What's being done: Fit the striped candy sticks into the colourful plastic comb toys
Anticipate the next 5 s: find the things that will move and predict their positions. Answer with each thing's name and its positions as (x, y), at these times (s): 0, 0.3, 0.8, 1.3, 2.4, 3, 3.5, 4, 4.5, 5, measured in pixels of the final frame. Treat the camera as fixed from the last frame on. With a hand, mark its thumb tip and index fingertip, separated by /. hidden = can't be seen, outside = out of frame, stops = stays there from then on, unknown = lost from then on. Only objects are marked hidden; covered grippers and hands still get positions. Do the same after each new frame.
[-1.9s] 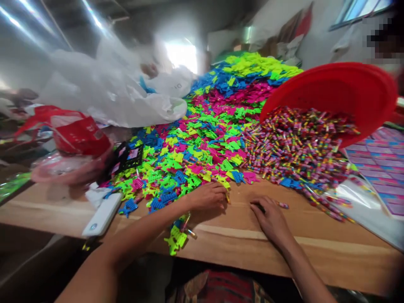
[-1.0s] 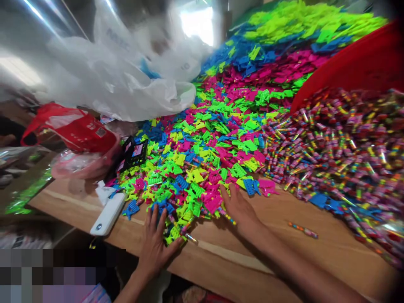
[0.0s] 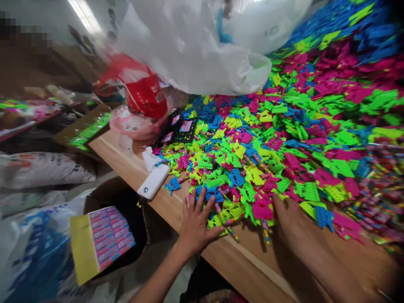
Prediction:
blue plastic comb toy: (324, 218) (324, 218) (324, 218) (324, 218) (332, 236) (325, 238) (333, 247) (346, 260) (330, 256) (327, 256)
striped candy stick: hidden hidden (341, 263) outside (370, 260) (364, 262) (373, 272) (382, 285) (372, 285) (362, 284)
left hand: (223, 229)/(216, 198) (217, 221)/(212, 196) (271, 233)/(279, 218) (334, 225)/(337, 205) (370, 255)/(347, 242) (370, 260)/(322, 231) (379, 267)/(339, 245) (392, 282)/(357, 261) (372, 277)/(344, 261) (375, 284)/(339, 264)
right hand: (288, 222)/(274, 198) (288, 229)/(275, 199) (345, 267)/(329, 254) outside (370, 259)/(354, 244) (359, 264)/(348, 253) (372, 271)/(358, 258) (396, 290)/(366, 276) (384, 283)/(367, 288) (372, 286)/(355, 287)

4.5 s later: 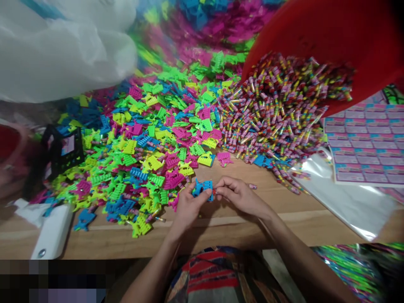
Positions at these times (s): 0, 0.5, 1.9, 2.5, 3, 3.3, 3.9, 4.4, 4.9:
blue plastic comb toy: (203, 189) (201, 191) (157, 163) stops
yellow plastic comb toy: (205, 159) (205, 159) (205, 159) (209, 175) (209, 178) (210, 180) (202, 183) (190, 199) (190, 199)
striped candy stick: (252, 186) (252, 186) (247, 184) (224, 179) (224, 182) (224, 184) (216, 190) (204, 197) (204, 197)
left hand: (213, 189)/(209, 187) (213, 192)/(208, 190) (203, 167)/(203, 159) (222, 180)/(213, 173) (220, 182)/(214, 177) (221, 186)/(215, 178) (216, 188)/(206, 183) (166, 160)/(159, 155) (210, 164)/(209, 160)
right hand: (215, 189)/(217, 195) (215, 193)/(212, 199) (243, 187)/(241, 181) (224, 181)/(218, 176) (222, 185)/(219, 180) (222, 187)/(221, 184) (223, 193)/(216, 192) (271, 172)/(269, 168) (268, 176)/(265, 169)

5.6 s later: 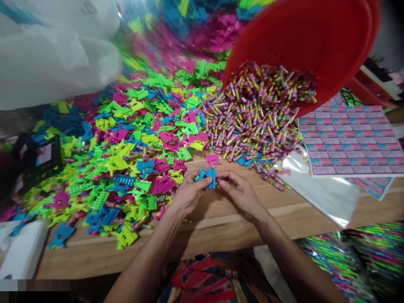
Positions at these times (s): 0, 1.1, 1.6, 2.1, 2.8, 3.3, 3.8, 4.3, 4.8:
blue plastic comb toy: (207, 177) (196, 184) (134, 190) stops
blue plastic comb toy: (244, 161) (244, 161) (244, 161) (244, 161) (241, 163) (228, 171) (211, 183) (205, 198) (203, 212)
striped candy stick: (220, 178) (209, 191) (181, 192) (149, 193) (149, 193) (149, 193) hidden hidden hidden
striped candy stick: hidden hidden hidden hidden hidden (243, 176) (225, 185) (218, 198) (214, 217)
left hand: (215, 178)/(209, 173) (207, 187)/(199, 186) (192, 176)/(188, 172) (221, 187)/(222, 184) (240, 182)/(245, 173) (227, 182)/(228, 172) (217, 183)/(213, 183) (213, 200)/(207, 195) (211, 214)/(206, 208)
right hand: (219, 182)/(215, 178) (224, 189)/(219, 189) (248, 167)/(241, 166) (248, 168)/(246, 169) (248, 162)/(244, 161) (243, 176)/(239, 174) (222, 187)/(217, 185) (217, 199)/(213, 194) (215, 217)/(211, 217)

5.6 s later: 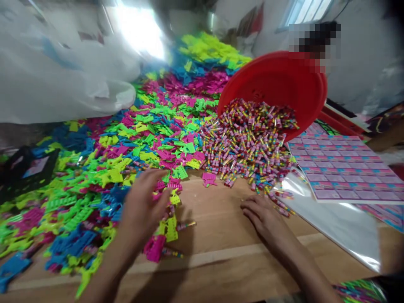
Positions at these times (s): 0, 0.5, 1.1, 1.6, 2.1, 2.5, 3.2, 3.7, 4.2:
pink plastic comb toy: (209, 178) (216, 182) (204, 206) (207, 217) (212, 223) (208, 223) (198, 222) (199, 225) (198, 228)
striped candy stick: (245, 209) (242, 210) (223, 218) (224, 219) (226, 226) (223, 226) (211, 224) (218, 227) (218, 229)
left hand: (172, 186)/(171, 175) (212, 188)/(214, 190) (215, 210)/(208, 208) (217, 217)/(212, 214) (222, 224)/(217, 221) (218, 223)/(213, 222) (202, 225)/(198, 229) (207, 224)/(203, 219) (205, 228)/(201, 221)
right hand: (247, 208)/(241, 209) (242, 211)/(237, 203) (223, 220)/(219, 216) (225, 219)/(215, 215) (229, 224)/(222, 224) (227, 225)/(218, 225) (222, 228)/(207, 224) (215, 231)/(206, 225) (215, 234)/(208, 225)

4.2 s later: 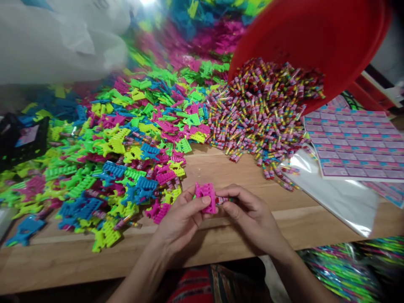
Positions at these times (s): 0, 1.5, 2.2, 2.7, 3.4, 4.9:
striped candy stick: (224, 199) (223, 195) (222, 198) (225, 200) (219, 204) (220, 213)
left hand: (214, 198)/(208, 192) (218, 204)/(212, 194) (217, 204)/(211, 196) (220, 210)/(217, 202) (208, 192)/(201, 192) (213, 196)/(208, 197)
right hand: (223, 204)/(216, 195) (220, 200)/(215, 190) (215, 203)/(213, 196) (218, 206)/(218, 199) (219, 206)/(210, 198) (225, 214)/(215, 210)

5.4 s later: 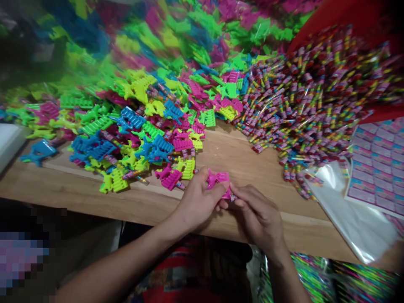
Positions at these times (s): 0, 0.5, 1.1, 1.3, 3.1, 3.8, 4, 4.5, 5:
pink plastic comb toy: (219, 184) (219, 189) (218, 188) (217, 190) hidden (132, 131) stops
green plastic comb toy: (208, 119) (208, 119) (208, 119) (208, 119) (208, 119) (219, 123) (239, 142) (245, 147) (234, 154)
left hand: (232, 181)/(223, 184) (230, 183)/(224, 187) (226, 183)/(222, 187) (224, 183)/(223, 188) (175, 97)/(165, 84) (214, 129)/(217, 126) (247, 141)/(233, 138) (255, 146)/(243, 148) (252, 157)/(241, 149)
right hand: (236, 201)/(227, 188) (233, 204)/(228, 192) (233, 201)/(230, 188) (233, 202)/(225, 189) (262, 150)/(256, 149) (254, 160)/(249, 158) (256, 156)/(249, 151) (252, 160)/(247, 152) (250, 163)/(244, 156)

